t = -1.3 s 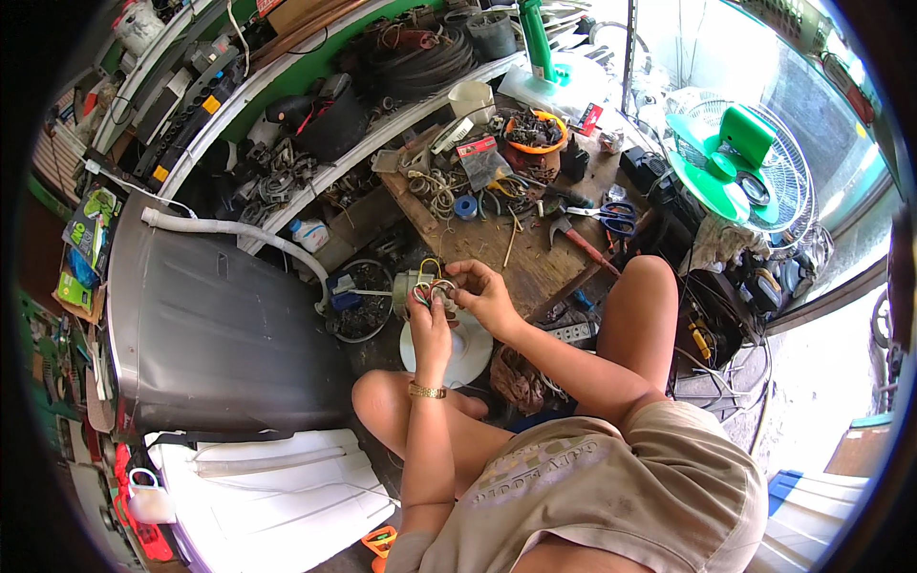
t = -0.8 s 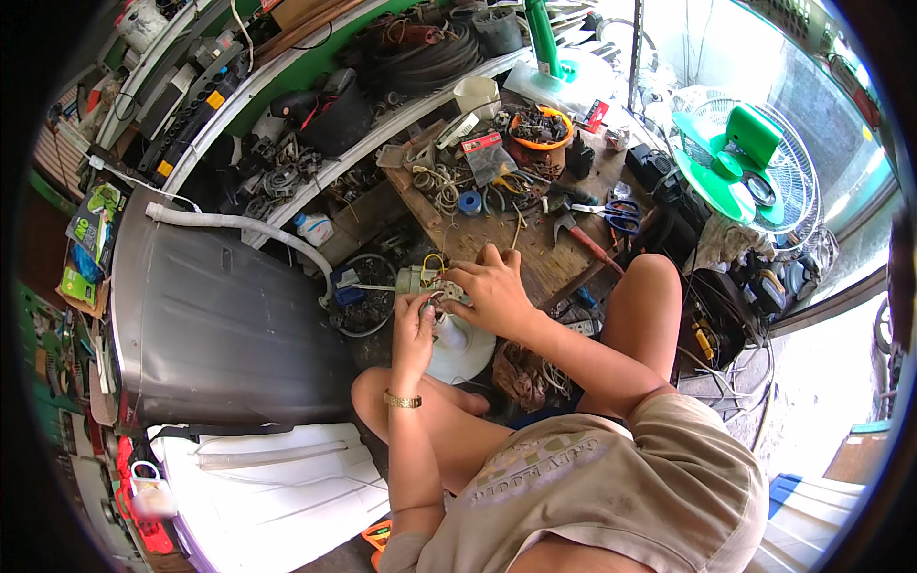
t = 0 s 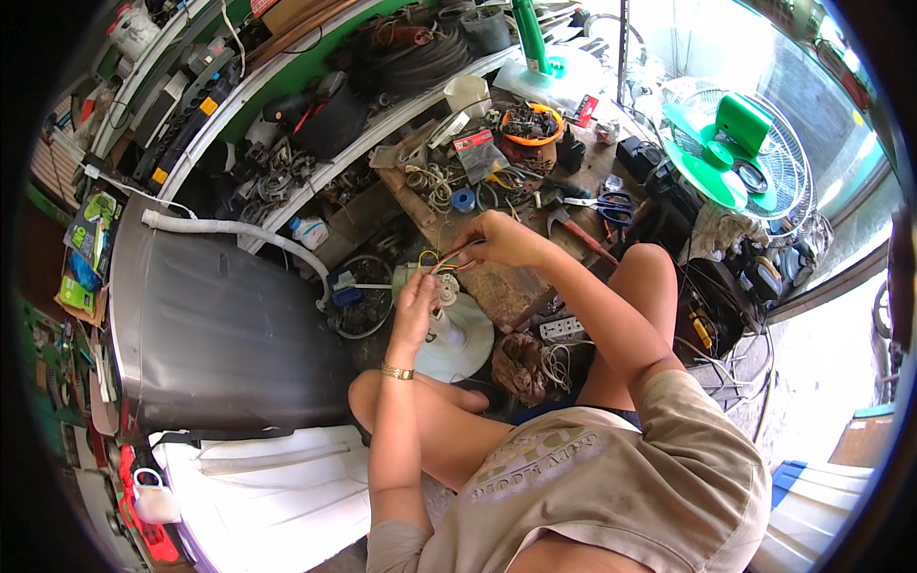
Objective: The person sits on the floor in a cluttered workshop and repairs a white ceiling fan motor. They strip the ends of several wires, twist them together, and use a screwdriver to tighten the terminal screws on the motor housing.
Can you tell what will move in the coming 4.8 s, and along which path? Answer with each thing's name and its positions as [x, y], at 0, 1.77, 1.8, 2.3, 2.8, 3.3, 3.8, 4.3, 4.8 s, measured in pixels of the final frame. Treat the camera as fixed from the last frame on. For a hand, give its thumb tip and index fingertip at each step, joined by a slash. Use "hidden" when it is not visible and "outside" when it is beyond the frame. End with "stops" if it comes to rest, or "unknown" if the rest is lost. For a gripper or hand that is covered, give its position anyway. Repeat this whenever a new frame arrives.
bundle of coloured fan motor wires: [436, 266] [434, 262] [434, 262] [434, 262] [416, 266] [433, 260] [433, 263] [432, 277] [427, 277]
left hand: [432, 279]/[439, 277] [438, 281]/[432, 264] [439, 281]/[433, 263] [437, 273]/[432, 262] [414, 273]/[414, 266] [432, 275]/[426, 259] [432, 277]/[427, 264] [428, 280]/[422, 272] [425, 283]/[418, 278]
right hand: [463, 260]/[457, 254] [440, 259]/[442, 242] [440, 258]/[442, 241] [438, 270]/[425, 243] [438, 290]/[419, 260] [442, 275]/[430, 241] [435, 265]/[433, 257] [440, 287]/[429, 256] [433, 285]/[432, 275]

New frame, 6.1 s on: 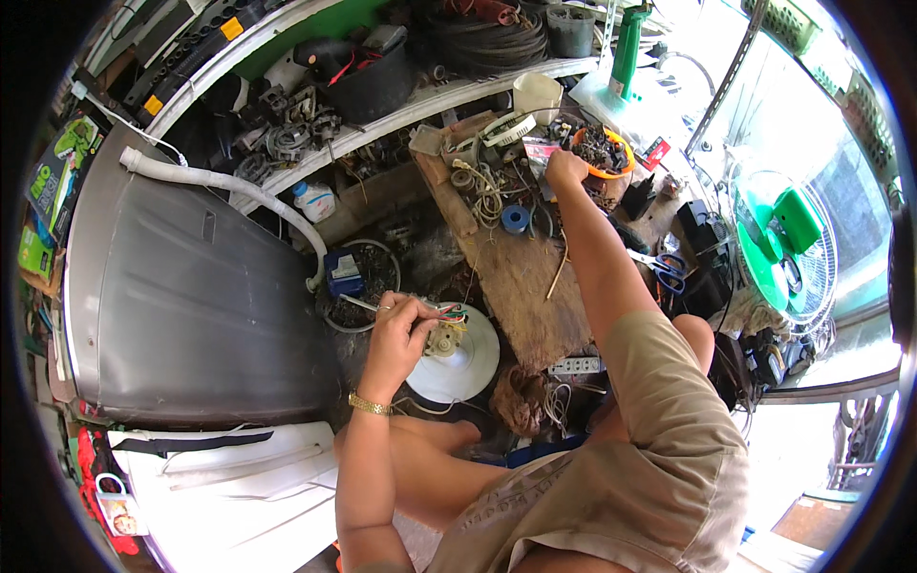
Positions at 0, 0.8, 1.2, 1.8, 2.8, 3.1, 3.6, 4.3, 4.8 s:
bundle of coloured fan motor wires: [447, 312] [467, 307] [450, 313] [449, 311] [440, 312] [441, 310] [435, 317] [437, 314] [444, 302]
short thin tie wire: hidden hidden [495, 200] [456, 283] [429, 268] [421, 295] hidden hidden hidden
left hand: [432, 323]/[429, 318] [449, 315]/[446, 308] [436, 323]/[432, 316] [432, 321]/[429, 313] [427, 318]/[423, 311] [426, 317]/[422, 311] [427, 316]/[418, 310] [428, 315]/[428, 307] [431, 311]/[429, 304]
right hand: [555, 164]/[556, 164] [571, 161]/[567, 171] [499, 199]/[495, 196] [461, 283]/[454, 280] [447, 274]/[424, 263] [435, 307]/[409, 297] [434, 312]/[407, 271] [441, 330]/[418, 300] [437, 333]/[437, 319]

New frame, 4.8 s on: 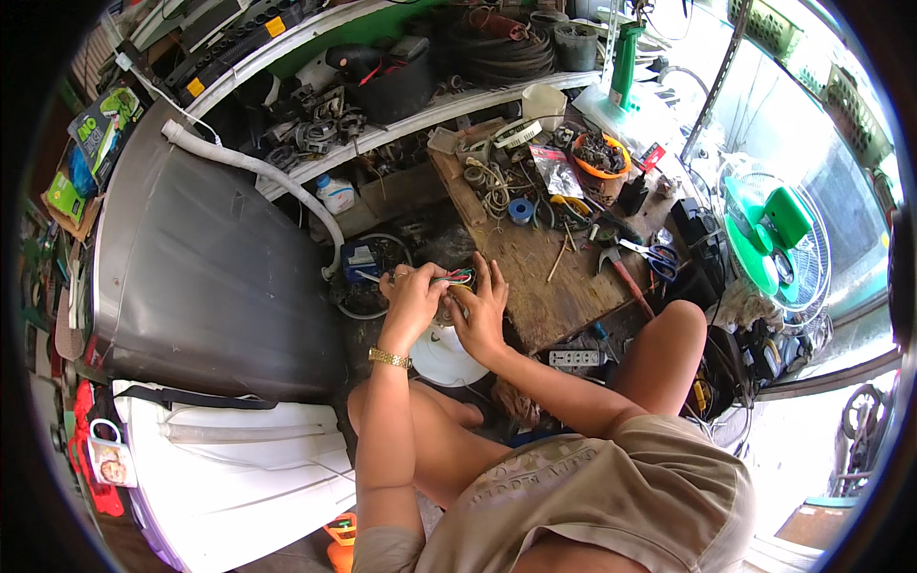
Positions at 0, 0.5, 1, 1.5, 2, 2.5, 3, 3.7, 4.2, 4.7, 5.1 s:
right hand: [449, 305]/[449, 292] [443, 299]/[448, 292] [458, 317]/[464, 310] [458, 294]/[464, 283] [466, 309]/[456, 301] [455, 303]/[458, 290] [460, 296]/[464, 296] [459, 294]/[466, 287] [460, 298]/[462, 291] [460, 286]/[467, 277] [456, 274]/[456, 271]

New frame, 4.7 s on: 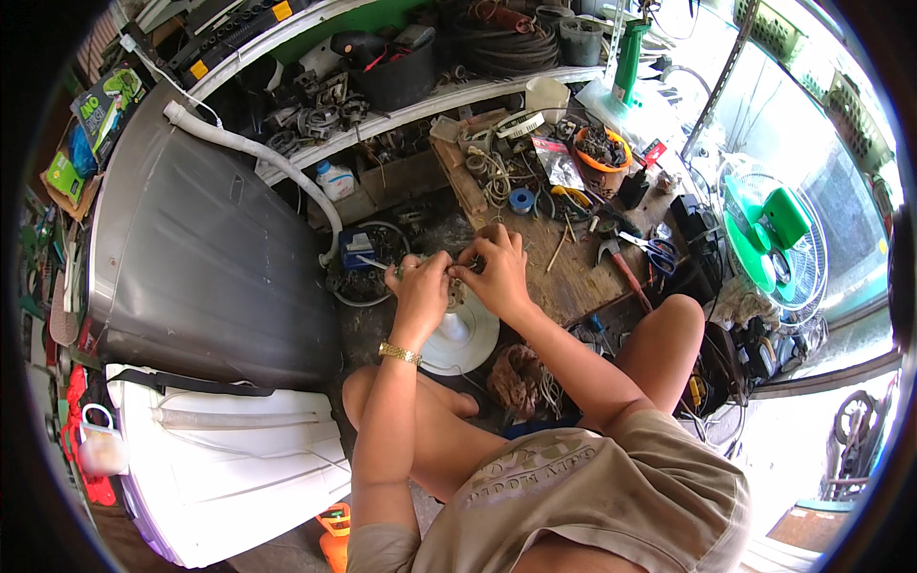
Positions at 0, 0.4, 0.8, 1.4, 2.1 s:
right hand: [459, 272]/[467, 263] [456, 260]/[456, 257] [454, 259]/[453, 259] [451, 263]/[456, 259] [447, 279]/[446, 272]

